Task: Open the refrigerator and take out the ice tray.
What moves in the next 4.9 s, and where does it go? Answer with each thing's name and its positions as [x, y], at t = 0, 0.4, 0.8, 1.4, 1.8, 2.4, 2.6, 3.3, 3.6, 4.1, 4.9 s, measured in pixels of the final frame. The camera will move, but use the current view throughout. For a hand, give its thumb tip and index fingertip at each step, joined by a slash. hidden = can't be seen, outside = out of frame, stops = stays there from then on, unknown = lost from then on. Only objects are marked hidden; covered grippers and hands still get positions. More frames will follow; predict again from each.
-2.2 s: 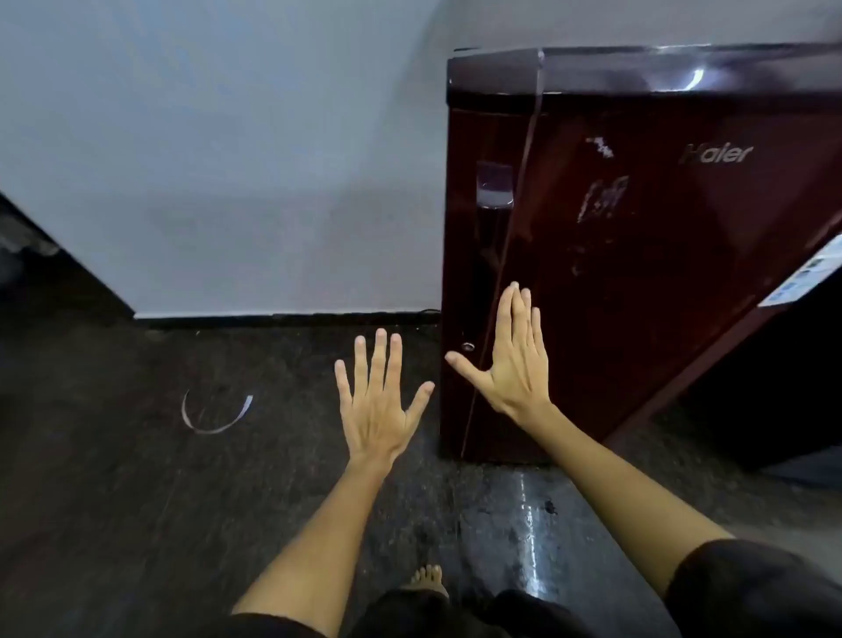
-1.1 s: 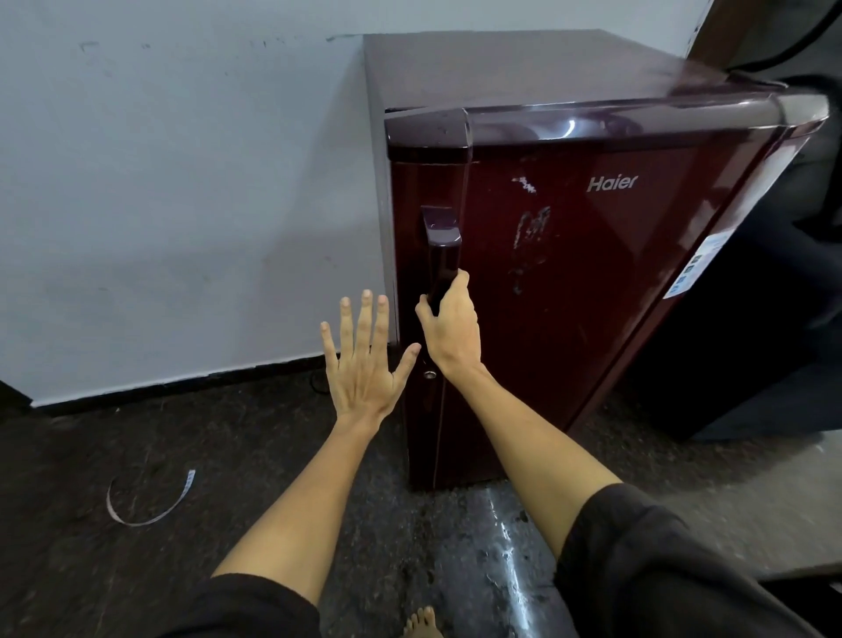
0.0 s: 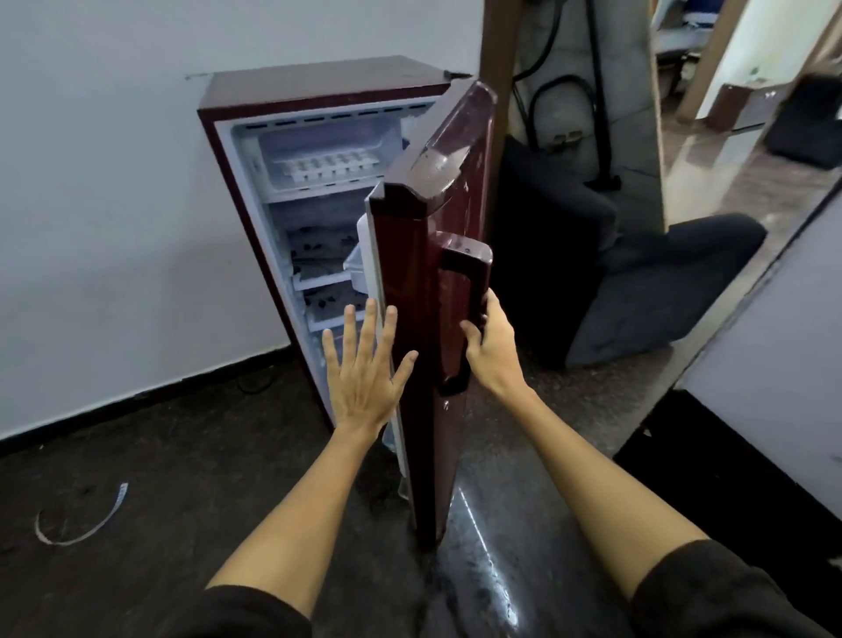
maroon refrigerator door: [432, 296] [479, 290] [513, 282] [524, 269] [536, 264] stops
left hand: [410, 348]/[382, 301] [506, 352]/[498, 305] [587, 345]/[590, 300] [646, 331]/[663, 285] [626, 371]/[623, 327] [450, 436]/[427, 394] [390, 410]/[364, 370] [336, 278]/[300, 251] [331, 219]/[293, 199] [313, 182]/[277, 168] [318, 173]/[283, 171]
right hand: [460, 321]/[469, 291] [563, 320]/[559, 289] [625, 307]/[616, 278] [668, 286]/[657, 267] [671, 357]/[680, 328] [510, 432]/[521, 408] [445, 396]/[460, 375] [369, 263]/[387, 247] [362, 203]/[379, 190] [363, 150]/[374, 144] [365, 157]/[367, 152]

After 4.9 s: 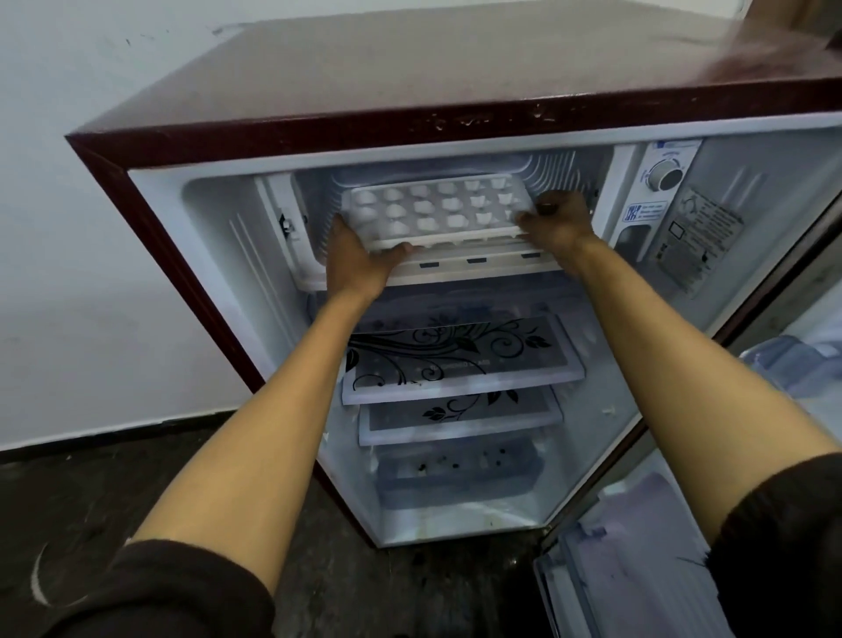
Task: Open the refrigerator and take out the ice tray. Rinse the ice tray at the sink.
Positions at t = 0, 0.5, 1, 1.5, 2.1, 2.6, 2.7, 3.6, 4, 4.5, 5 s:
white ice tray: [437, 210] [449, 407] outside hidden hidden hidden hidden hidden hidden hidden hidden
left hand: [414, 243]/[349, 222] [366, 426]/[348, 401] outside unknown
right hand: [515, 216]/[525, 211] [556, 463]/[569, 427] outside unknown

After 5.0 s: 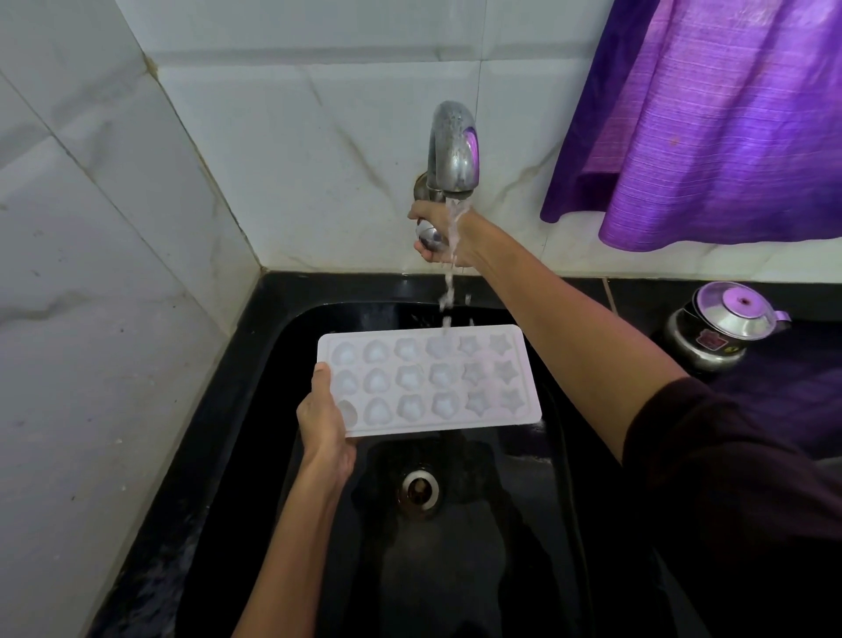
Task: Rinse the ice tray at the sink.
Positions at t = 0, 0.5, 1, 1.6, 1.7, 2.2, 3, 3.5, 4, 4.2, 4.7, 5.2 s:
white ice tray: [428, 379] [409, 380] [405, 381] [425, 380] [433, 381] [449, 387] [433, 381] [437, 383] [445, 383] [416, 382] [429, 387] [442, 384]
left hand: [328, 363]/[354, 366] [309, 366]/[335, 369] [308, 370]/[335, 371] [326, 367]/[350, 369] [328, 366]/[354, 366] [344, 364]/[374, 367] [327, 365]/[368, 363] [331, 369]/[381, 371] [331, 372]/[381, 372] [309, 369]/[356, 366] [316, 375]/[358, 374] [335, 370]/[376, 368]
right hand: [412, 214]/[417, 223] [417, 206]/[415, 224] [432, 372]/[474, 330] [401, 391]/[417, 334] [383, 419]/[378, 364] [395, 413]/[384, 363] [409, 445]/[384, 395] [378, 456]/[352, 410] [362, 430]/[345, 383] [410, 438]/[395, 384] [367, 412]/[372, 355] [503, 375]/[518, 325]

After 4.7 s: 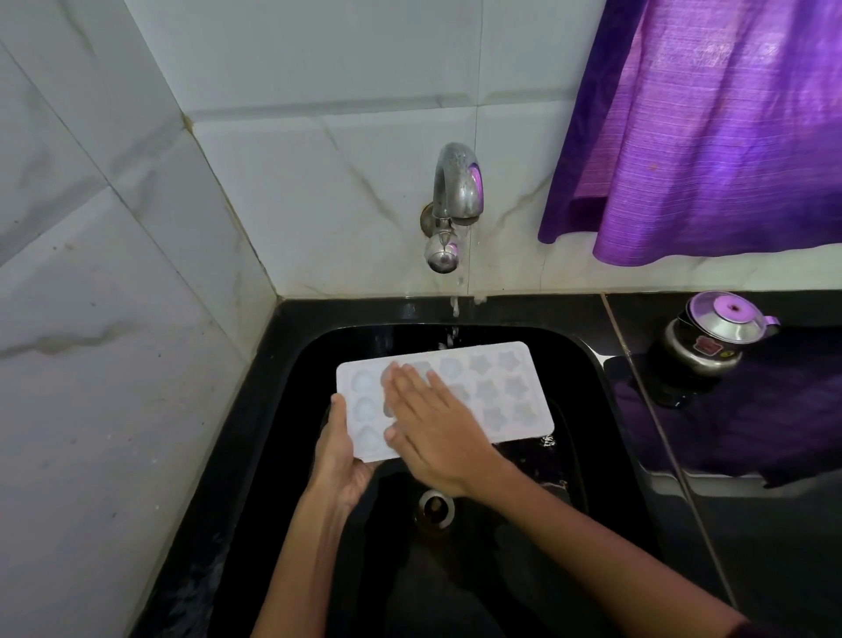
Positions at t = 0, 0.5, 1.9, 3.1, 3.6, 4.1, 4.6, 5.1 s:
white ice tray: [443, 400] [455, 396] [449, 390] [461, 446] [474, 498] [481, 506] [484, 531] [479, 542]
left hand: [337, 392]/[376, 390] [354, 387]/[393, 383] [351, 382]/[383, 378] [347, 429]/[388, 427] [359, 499]/[368, 494] [349, 530]/[363, 546] [338, 543]/[358, 565] [336, 552]/[349, 584]
right hand: [387, 423]/[389, 371] [513, 384]/[524, 338] [425, 238]/[426, 246] [575, 432]/[566, 416] [588, 502]/[602, 515] [620, 524]/[625, 548] [627, 554]/[635, 582] [633, 581]/[635, 615]

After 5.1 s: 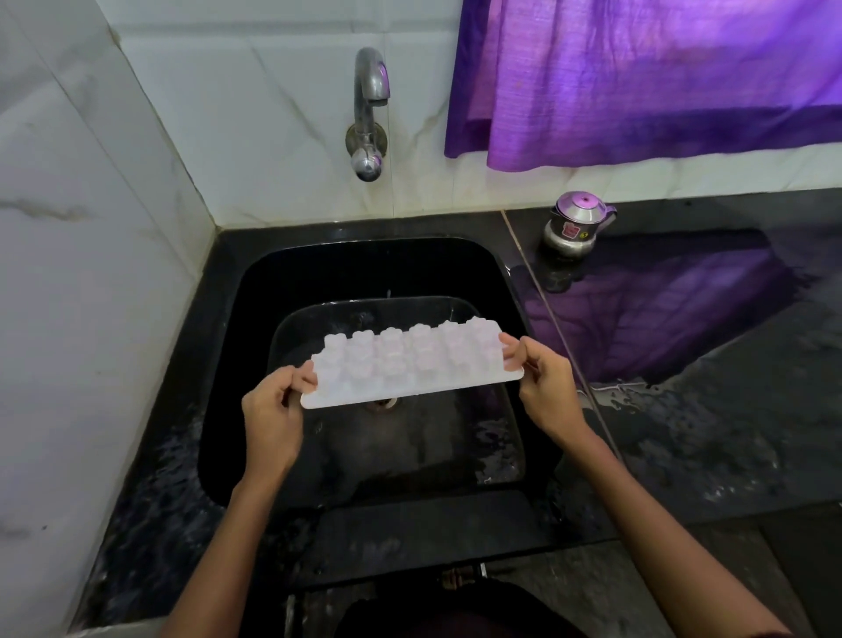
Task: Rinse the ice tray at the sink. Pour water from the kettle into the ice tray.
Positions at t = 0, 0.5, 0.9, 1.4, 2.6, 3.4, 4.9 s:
white ice tray: [410, 364] [410, 380] [441, 337] [647, 285] [645, 326] stops
left hand: [301, 388]/[314, 394] [301, 394]/[315, 401] [330, 349]/[331, 335] [533, 284]/[530, 255] [556, 323]/[545, 318] [554, 307]/[532, 302] [604, 220]/[569, 224]
right hand: [517, 371]/[513, 375] [518, 387]/[516, 394] [551, 342]/[556, 332] [734, 263]/[740, 234] [707, 302]/[694, 293] [710, 292]/[701, 282] [603, 211]/[591, 220]

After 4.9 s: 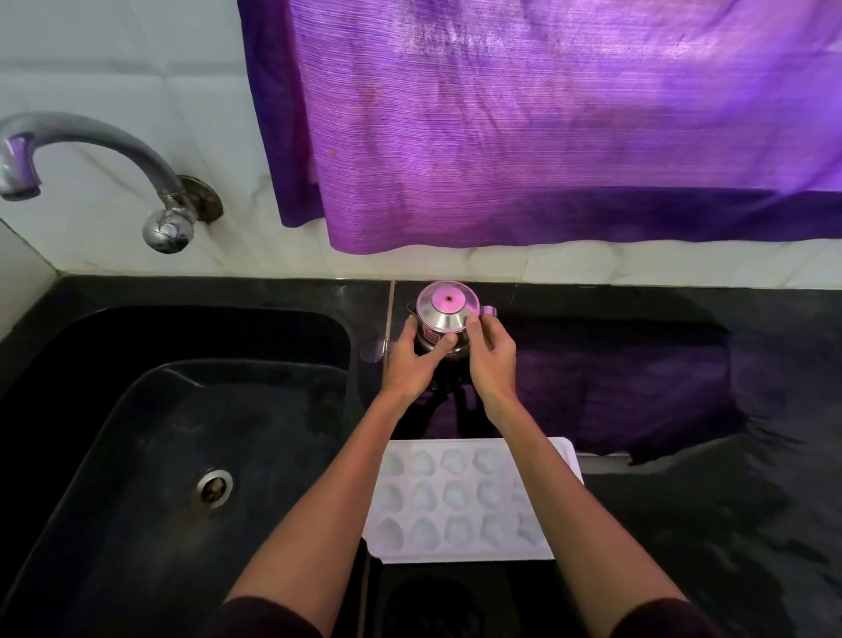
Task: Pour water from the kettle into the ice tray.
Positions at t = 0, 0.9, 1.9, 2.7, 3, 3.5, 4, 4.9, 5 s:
small steel kettle: [447, 317] [460, 312] [694, 494] [662, 472] [648, 457] [639, 446] [634, 441] [639, 442] [642, 443]
left hand: [462, 334]/[440, 321] [472, 330]/[446, 304] [666, 552]/[609, 456] [623, 584]/[629, 482] [619, 567]/[613, 468] [621, 546]/[608, 460] [615, 543]/[603, 453] [625, 545]/[622, 454] [628, 547]/[637, 466]
right hand: [469, 318]/[456, 326] [475, 308]/[478, 289] [672, 549]/[719, 491] [629, 517]/[699, 457] [620, 497]/[686, 440] [609, 484]/[675, 425] stops

